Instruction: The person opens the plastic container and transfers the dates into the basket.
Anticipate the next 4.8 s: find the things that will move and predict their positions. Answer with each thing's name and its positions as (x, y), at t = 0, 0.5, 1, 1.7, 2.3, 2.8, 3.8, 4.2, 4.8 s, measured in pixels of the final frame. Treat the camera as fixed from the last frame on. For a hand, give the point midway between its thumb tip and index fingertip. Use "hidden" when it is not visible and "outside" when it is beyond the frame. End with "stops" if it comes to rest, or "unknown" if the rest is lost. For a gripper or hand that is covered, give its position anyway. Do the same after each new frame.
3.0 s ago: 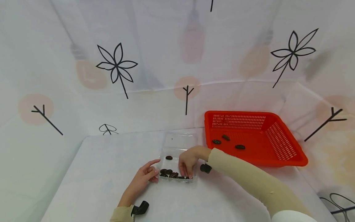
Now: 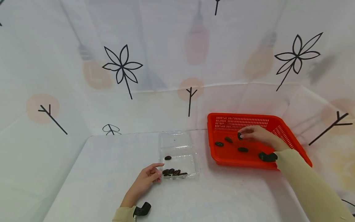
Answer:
dark brown date: (240, 136) (234, 145) stops
right hand: (245, 136) (246, 138) (239, 133) (221, 133) (199, 147) (188, 160) (187, 174) stops

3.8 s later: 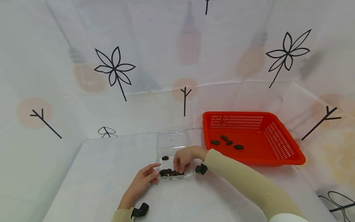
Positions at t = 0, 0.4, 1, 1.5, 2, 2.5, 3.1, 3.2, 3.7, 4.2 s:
dark brown date: (180, 174) (179, 174) (180, 173) (178, 166) (181, 159) (195, 146) (218, 133) (222, 133) (232, 133) (233, 138)
right hand: (184, 173) (184, 175) (182, 173) (183, 166) (186, 159) (200, 146) (224, 133) (228, 132) (238, 133) (239, 135)

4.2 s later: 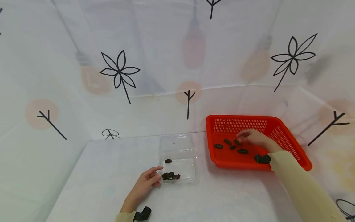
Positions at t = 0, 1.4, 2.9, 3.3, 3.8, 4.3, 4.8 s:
dark brown date: hidden hidden hidden hidden hidden (175, 175) (176, 161)
dark brown date: (168, 161) (168, 161) (171, 170) stops
right hand: (243, 139) (202, 145) (174, 168) (178, 175) (179, 176) (180, 177) (180, 163)

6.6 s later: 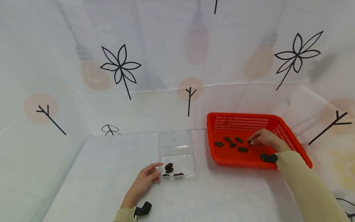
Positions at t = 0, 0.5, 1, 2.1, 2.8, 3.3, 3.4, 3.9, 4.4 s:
right hand: (256, 143) (254, 141) (244, 136) (197, 146) (183, 165) (183, 174) stops

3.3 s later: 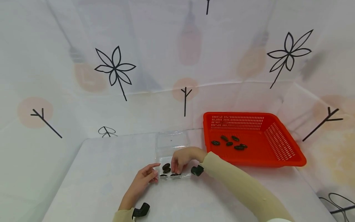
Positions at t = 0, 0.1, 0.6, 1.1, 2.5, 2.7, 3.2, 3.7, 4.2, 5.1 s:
dark brown date: (176, 175) (175, 175) (174, 175) (175, 173) (200, 140) (210, 137) (225, 136) (228, 134) (229, 137) (223, 144)
right hand: (180, 174) (180, 175) (180, 176) (179, 174) (205, 140) (214, 136) (231, 136) (233, 134) (235, 137) (233, 132)

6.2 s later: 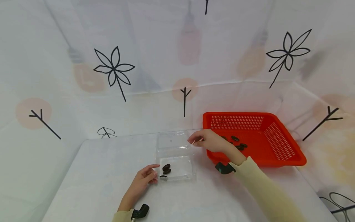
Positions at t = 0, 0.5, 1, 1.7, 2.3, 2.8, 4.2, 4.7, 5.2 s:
dark brown date: (166, 167) (166, 167) (166, 167) (165, 170) (166, 169) (168, 162) (201, 136) (222, 131) (240, 128)
right hand: (196, 144) (181, 154) (174, 159) (170, 172) (171, 172) (172, 165) (205, 137) (226, 132) (245, 129)

